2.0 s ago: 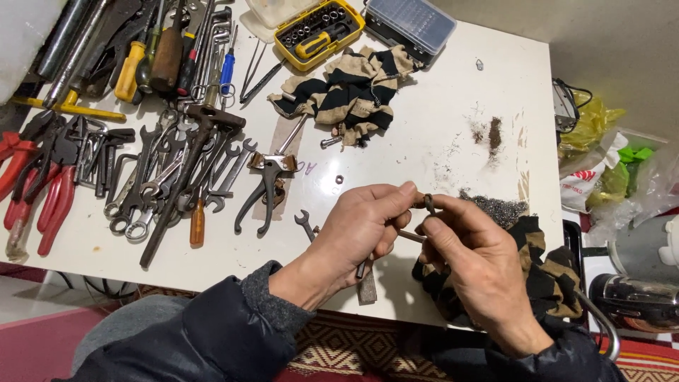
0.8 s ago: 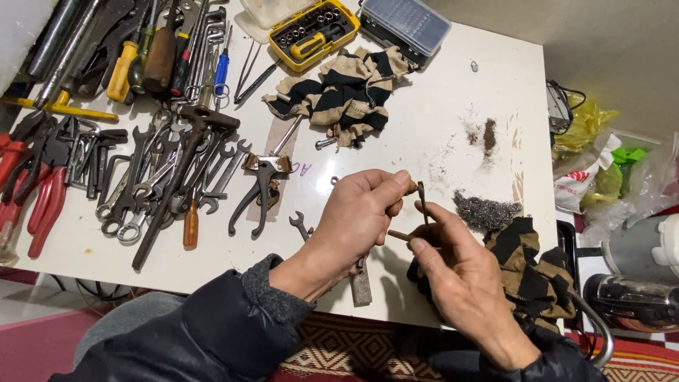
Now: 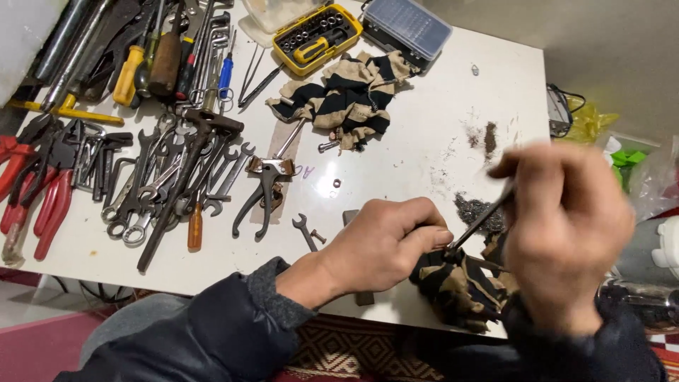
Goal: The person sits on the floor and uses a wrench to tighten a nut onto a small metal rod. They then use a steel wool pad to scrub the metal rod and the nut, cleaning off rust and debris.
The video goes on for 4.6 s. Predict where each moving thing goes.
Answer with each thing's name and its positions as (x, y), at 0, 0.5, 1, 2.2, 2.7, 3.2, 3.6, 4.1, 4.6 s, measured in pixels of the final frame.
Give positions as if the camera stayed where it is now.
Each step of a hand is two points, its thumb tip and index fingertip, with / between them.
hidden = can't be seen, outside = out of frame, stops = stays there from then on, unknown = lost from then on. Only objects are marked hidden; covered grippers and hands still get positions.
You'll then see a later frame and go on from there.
dark metal wrench: (486, 214) (429, 191) (487, 192) (468, 184) (404, 206) (442, 192) (404, 204) (467, 184) (469, 172)
small metal rod with nut: (437, 245) (409, 152) (425, 204) (432, 217) (395, 149) (426, 185) (399, 148) (396, 179) (405, 187)
left hand: (444, 235)/(438, 241) (403, 138)/(404, 152) (432, 192)/(427, 203) (438, 204)/(438, 214) (399, 135)/(396, 148) (434, 170)/(433, 188) (400, 138)/(398, 145) (403, 166)/(399, 176) (412, 169)/(410, 183)
right hand: (540, 144)/(514, 158) (442, 196)/(437, 169) (541, 165)/(516, 146) (490, 123)/(483, 115) (385, 274)/(392, 239) (432, 160)/(425, 163) (379, 260)/(405, 205) (551, 163)/(506, 162) (542, 124)/(500, 149)

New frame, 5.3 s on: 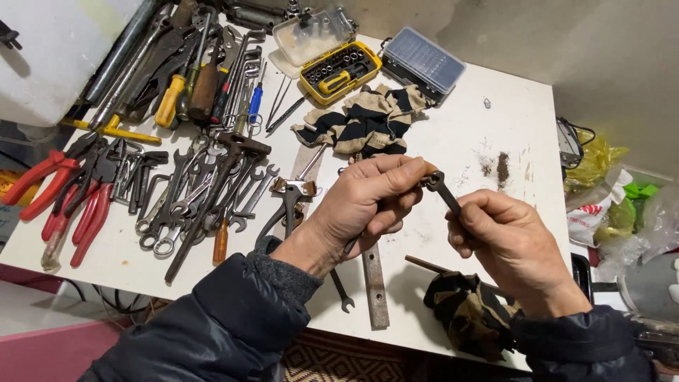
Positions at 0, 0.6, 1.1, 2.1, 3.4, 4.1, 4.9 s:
dark metal wrench: (455, 207) (471, 207) (478, 208) (498, 222) (486, 229) (449, 210) (499, 214)
small metal rod with nut: (421, 183) (429, 189) (433, 195) (443, 227) (427, 204) (437, 194) (454, 245)
left hand: (417, 164)/(435, 175) (431, 176)/(431, 192) (435, 179)/(437, 199) (453, 217)/(444, 226) (433, 189)/(423, 201) (436, 179)/(434, 192) (461, 235)/(455, 243)
right hand: (465, 212)/(455, 212) (484, 204)/(477, 221) (487, 205)/(480, 218) (510, 209)/(496, 202) (527, 257)/(503, 220) (465, 191)/(437, 195) (544, 148)/(515, 141)

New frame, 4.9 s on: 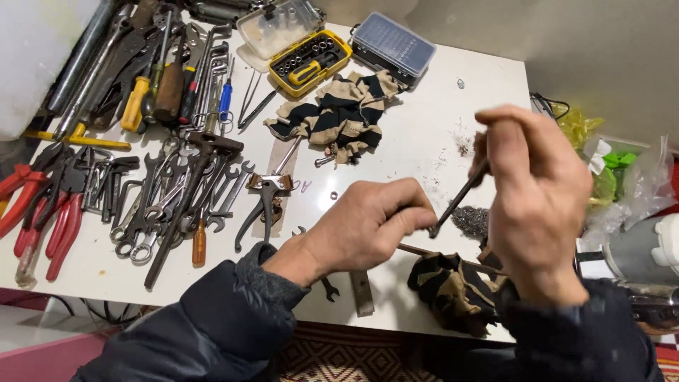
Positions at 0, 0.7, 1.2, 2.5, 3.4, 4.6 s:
dark metal wrench: (464, 192) (422, 194) (408, 210) (416, 195) (469, 186) (414, 214)
small metal rod with nut: (425, 227) (407, 172) (398, 154) (409, 174) (436, 224) (407, 162)
left hand: (431, 216)/(427, 225) (402, 157)/(403, 171) (393, 142)/(393, 154) (406, 156)/(407, 173) (436, 210)/(440, 220) (411, 152)/(405, 161)
right hand: (500, 122)/(475, 118) (433, 202)/(405, 197) (391, 276)/(408, 235) (425, 204)/(396, 204) (521, 99)/(505, 116) (390, 277)/(396, 241)

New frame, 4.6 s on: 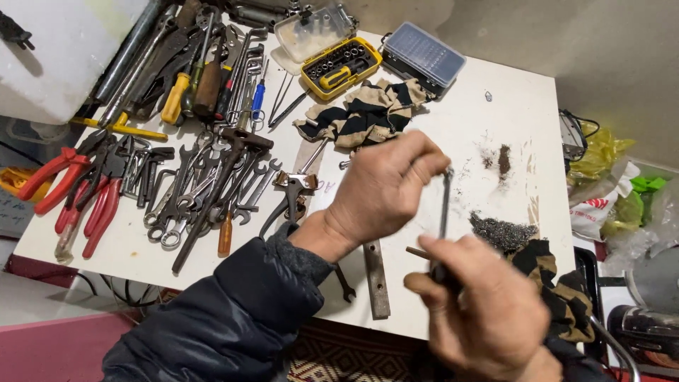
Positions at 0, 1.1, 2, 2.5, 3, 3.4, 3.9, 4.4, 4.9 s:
dark metal wrench: (443, 221) (435, 202) (493, 194) (455, 207) (442, 211) (486, 195) (484, 201) (461, 206) (448, 189)
small metal rod with nut: (437, 170) (430, 149) (464, 240) (447, 177) (433, 156) (452, 207) (470, 241) (457, 207) (449, 156)
left hand: (442, 161)/(434, 169) (428, 133)/(426, 143) (465, 227)/(464, 231) (444, 162)/(441, 173) (432, 140)/(425, 151) (459, 193)/(443, 200) (476, 222)/(467, 232) (458, 173)/(459, 193) (442, 137)/(441, 152)
right hand: (415, 280)/(424, 246) (412, 262)/(442, 210) (519, 108)/(511, 134) (471, 204)/(452, 192) (419, 275)/(426, 245) (503, 177)/(490, 159) (493, 127)/(477, 153) (446, 189)/(423, 207) (439, 218)/(411, 217)

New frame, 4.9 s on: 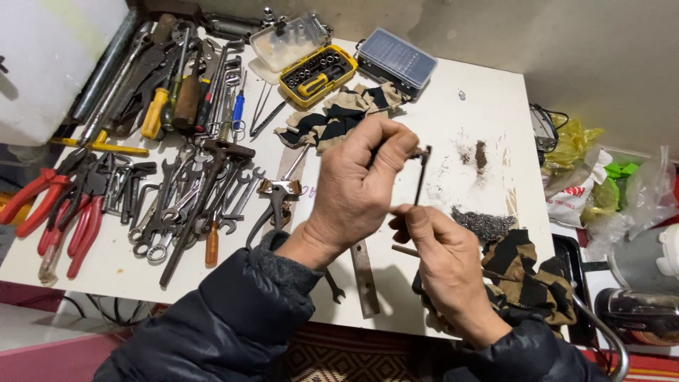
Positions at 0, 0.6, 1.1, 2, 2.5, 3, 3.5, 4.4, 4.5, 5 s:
dark metal wrench: (419, 186) (426, 188) (434, 180) (423, 191) (458, 176) (479, 185) (480, 188) (481, 193) (482, 192) (446, 182)
small metal rod with nut: (413, 154) (409, 165) (405, 157) (402, 164) (401, 164) (415, 184) (417, 185) (419, 192) (416, 191) (409, 179)
left hand: (404, 136)/(406, 151) (408, 144)/(422, 157) (397, 129)/(409, 156) (408, 141)/(409, 165) (405, 139)/(407, 160) (407, 152)/(421, 180) (409, 152)/(421, 177) (423, 164)/(421, 189) (429, 174)/(422, 188) (410, 160)/(411, 177)
right hand: (412, 213)/(388, 215) (419, 205)/(409, 180) (428, 191)/(419, 171) (417, 208)/(403, 196) (439, 188)/(430, 180) (435, 188)/(428, 175) (440, 193)/(432, 179) (429, 193)/(430, 179) (428, 190)/(427, 177) (445, 197)/(430, 175)

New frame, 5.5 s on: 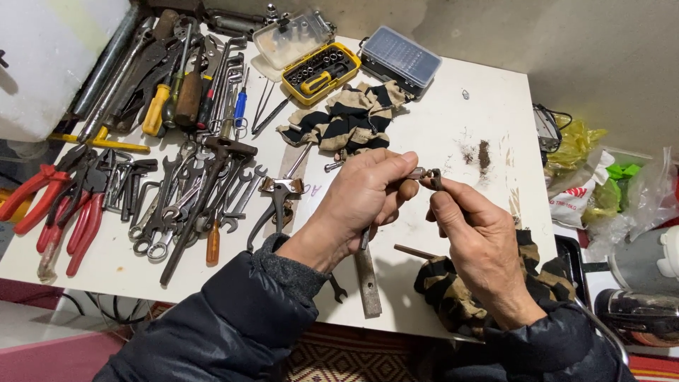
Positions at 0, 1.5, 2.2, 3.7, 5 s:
dark metal wrench: (438, 187) (435, 189) (419, 207) (478, 173) (456, 181)
small metal rod with nut: (414, 174) (420, 176) (408, 158) (431, 214) (420, 199)
left hand: (412, 154)/(414, 173) (422, 158)/(422, 179) (413, 143)/(407, 157) (437, 203)/(427, 212) (426, 178)/(409, 208)
right hand: (437, 198)/(426, 178) (433, 196)/(412, 193) (395, 253)/(425, 193) (535, 99)/(516, 106) (439, 206)/(463, 180)

